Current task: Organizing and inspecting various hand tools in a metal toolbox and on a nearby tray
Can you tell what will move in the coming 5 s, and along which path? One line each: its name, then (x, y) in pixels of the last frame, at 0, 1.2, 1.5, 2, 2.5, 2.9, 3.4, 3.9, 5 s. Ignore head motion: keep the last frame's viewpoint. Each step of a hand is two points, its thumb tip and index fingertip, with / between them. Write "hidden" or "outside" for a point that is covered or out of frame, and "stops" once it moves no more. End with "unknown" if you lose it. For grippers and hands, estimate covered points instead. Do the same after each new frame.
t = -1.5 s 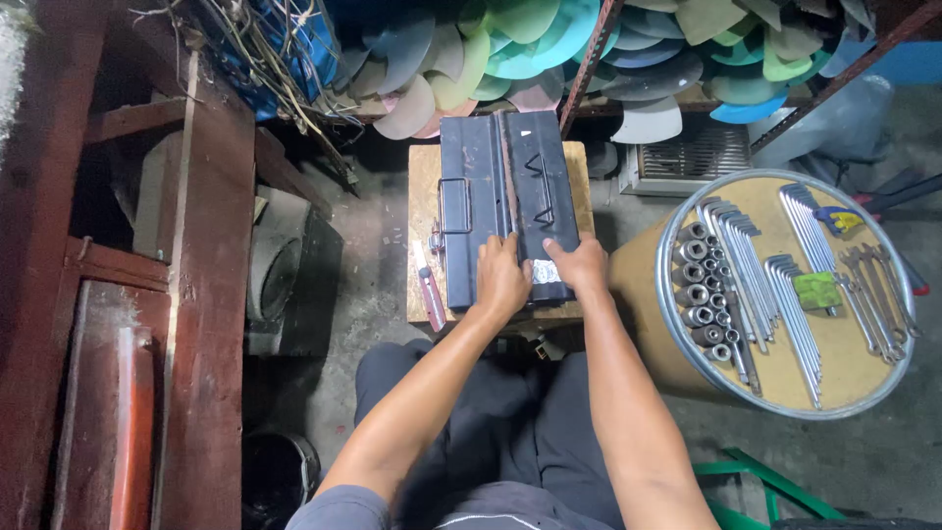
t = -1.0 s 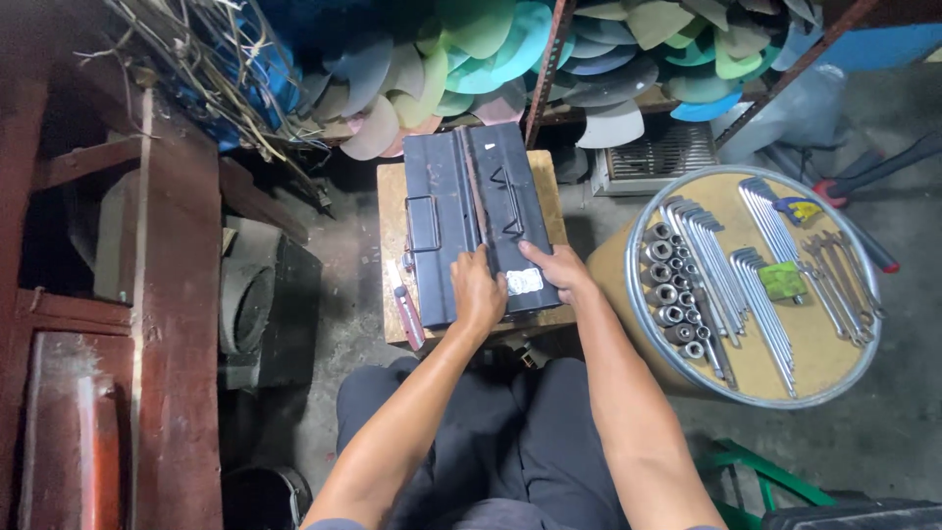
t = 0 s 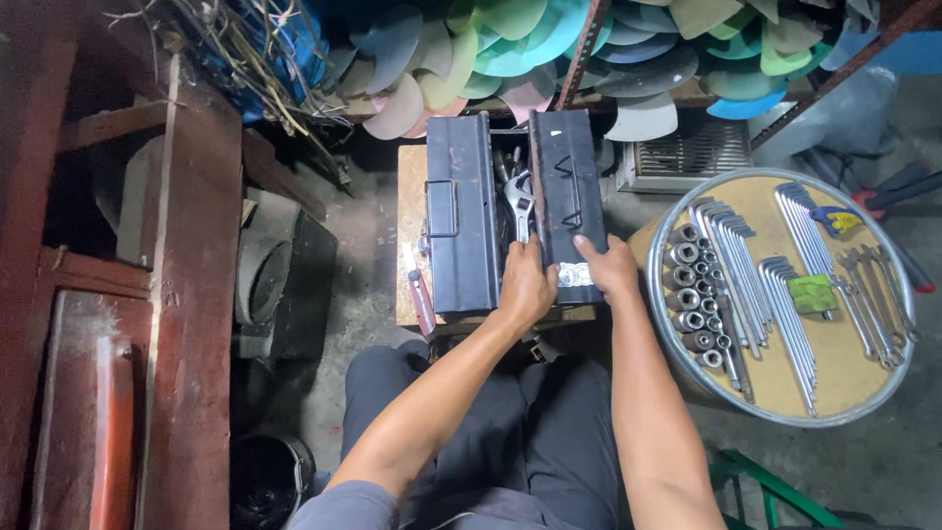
dark metal cantilever toolbox: (515, 213) (514, 210) (509, 218) (498, 213) (496, 212) (494, 213) (500, 206) (493, 210) (479, 216)
left hand: (553, 269)/(535, 238) (524, 269)/(519, 245) (550, 284)/(543, 249) (513, 284)/(513, 250) (520, 285)/(513, 247) (586, 263)/(585, 234) (525, 268)/(512, 245) (493, 275)/(479, 245) (404, 259)/(395, 235)
right hand: (570, 242)/(592, 244) (594, 230)/(617, 229) (572, 235)/(578, 253) (552, 231)/(554, 249) (541, 228)/(547, 248) (591, 239)/(582, 236) (607, 254)/(617, 236) (516, 280)/(514, 268) (454, 276)/(449, 257)

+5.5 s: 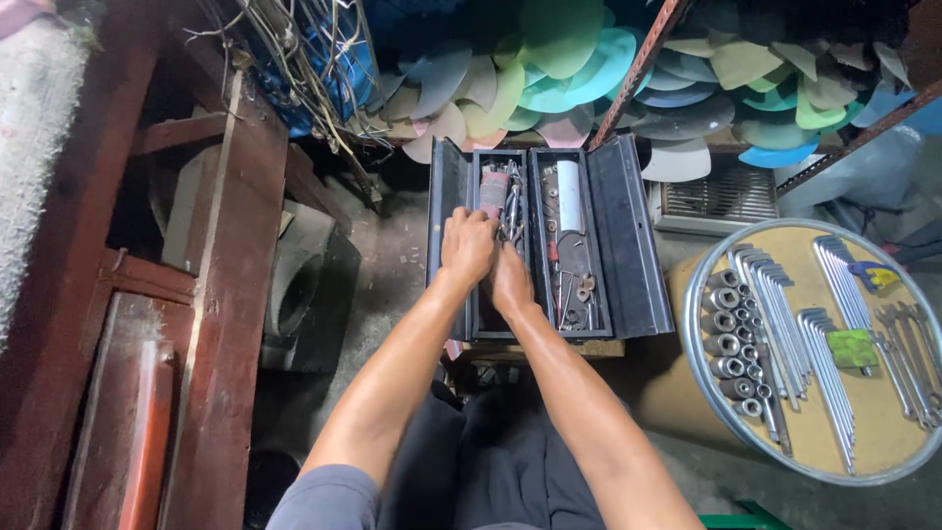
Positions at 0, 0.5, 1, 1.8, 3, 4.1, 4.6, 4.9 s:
short chrome socket: hidden hidden hidden hidden (500, 286) (490, 319) stops
left hand: (493, 240)/(494, 231) (484, 224)/(492, 218) (492, 225)/(490, 213) (481, 230)/(492, 219) (488, 310)/(489, 305) (653, 324)/(655, 307) (713, 360)/(709, 345) (692, 315)/(697, 299)
right hand: (491, 262)/(492, 257) (494, 248)/(489, 242) (496, 249)/(491, 237) (504, 235)/(495, 231) (509, 304)/(501, 281) (682, 302)/(683, 285) (749, 365)/(749, 345) (717, 321)/(720, 305)

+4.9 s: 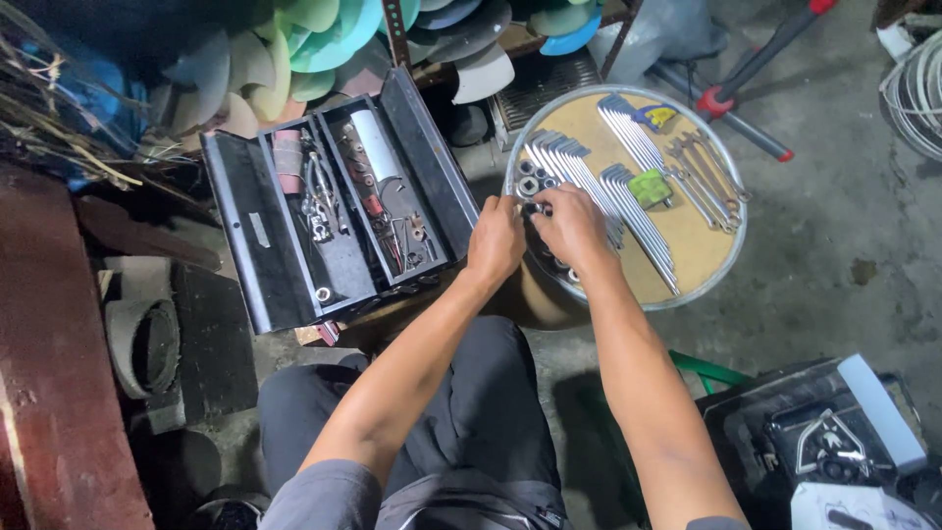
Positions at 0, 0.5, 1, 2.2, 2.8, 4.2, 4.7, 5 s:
large steel socket: (530, 209) (514, 197) (502, 199) (323, 282) (325, 288) stops
dark steel socket: hidden hidden hidden (525, 191) (525, 191) (537, 169) (433, 218) (357, 278)
left hand: (516, 222)/(515, 206) (503, 206)/(506, 192) (502, 213)/(501, 185) (318, 298)/(317, 263) (312, 297)/(323, 276) (506, 214)/(499, 197) (410, 257)/(408, 229) (354, 296)/(354, 273)
right hand: (537, 219)/(537, 203) (531, 194)/(532, 192) (513, 191)/(525, 189) (350, 289)/(342, 282) (346, 296)/(341, 289) (536, 184)/(536, 162) (435, 229)/(431, 204) (369, 290)/(356, 268)

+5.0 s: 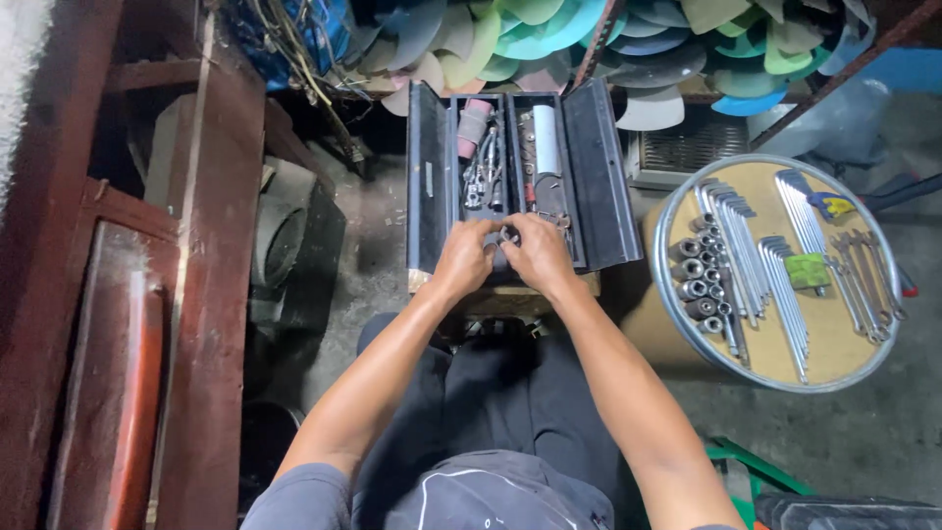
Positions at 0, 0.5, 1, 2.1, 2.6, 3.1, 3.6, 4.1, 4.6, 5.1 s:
dark steel socket: (508, 234) (480, 251) hidden (474, 262) (474, 262) (474, 262) hidden hidden hidden hidden
dark steel socket: hidden hidden (685, 252) hidden hidden (646, 235) (512, 230) (471, 248) stops
left hand: (493, 249)/(501, 229) (476, 263)/(473, 259) (471, 269)/(473, 261) (640, 257)/(644, 246) (631, 263)/(644, 249) (623, 247)/(644, 229) (494, 239)/(506, 233) (461, 260)/(466, 252) (458, 262)/(466, 257) (459, 257)/(468, 250)
right hand: (506, 249)/(502, 226) (490, 261)/(487, 249) (487, 260)/(480, 259) (660, 251)/(659, 246) (671, 249)/(665, 250) (656, 242)/(661, 234) (514, 248)/(516, 229) (483, 256)/(482, 242) (484, 262)/(482, 253) (486, 264)/(480, 253)

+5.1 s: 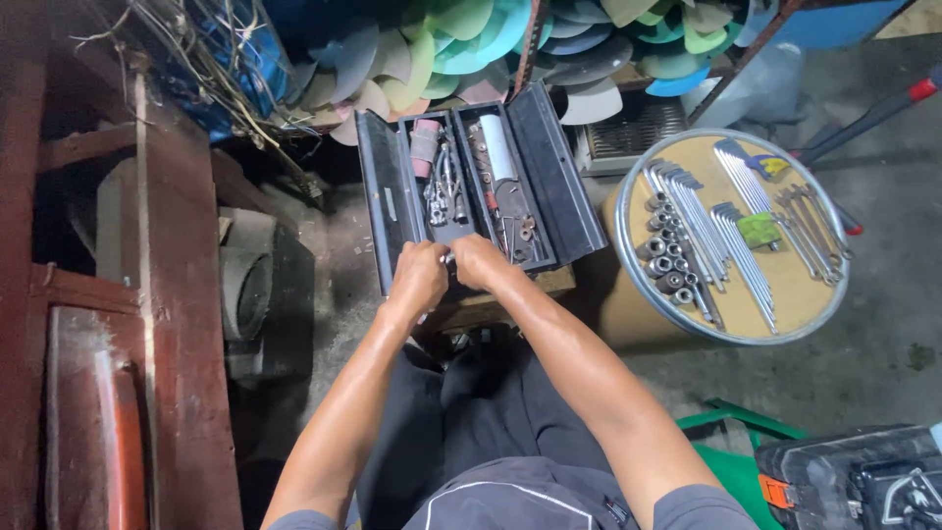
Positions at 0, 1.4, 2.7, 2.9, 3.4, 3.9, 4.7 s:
large steel socket: hidden (652, 242) (652, 242) (652, 242) (652, 242) (652, 242) (633, 241)
left hand: (439, 266)/(446, 258) (442, 225)/(441, 213) (456, 210)/(444, 209) (457, 212)/(447, 211) (458, 217)/(453, 214) (540, 219)/(542, 206) (627, 247)/(636, 237)
right hand: (467, 269)/(459, 259) (445, 242)/(452, 222) (459, 222)/(456, 230) (461, 221)/(458, 226) (476, 228)/(465, 223) (566, 221)/(558, 207) (647, 236)/(642, 236)

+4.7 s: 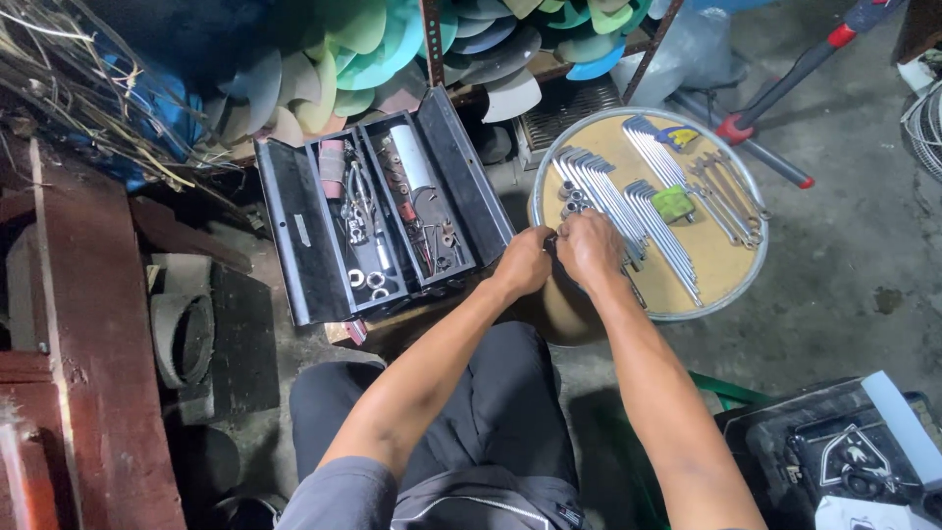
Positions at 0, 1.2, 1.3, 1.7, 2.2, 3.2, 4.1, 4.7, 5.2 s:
large steel socket: (552, 243) (351, 292) (353, 293) (354, 292) (363, 300) hidden (368, 296) stops
steel socket: hidden (570, 267) (570, 267) (570, 267) (570, 267) (570, 267) (574, 256) (577, 249) (519, 243)
left hand: (544, 252)/(555, 238) (348, 305)/(359, 293) (350, 305)/(360, 295) (350, 306)/(357, 296) (353, 303)/(363, 293) (353, 312)/(361, 306) (533, 276)/(530, 255) (573, 264)/(574, 243) (525, 261)/(520, 237)
right hand: (565, 236)/(562, 236) (371, 306)/(374, 299) (372, 307)/(374, 299) (374, 307)/(374, 300) (376, 309)/(379, 299) (376, 313)/(381, 307) (564, 249)/(559, 237) (585, 255)/(579, 250) (533, 253)/(525, 243)

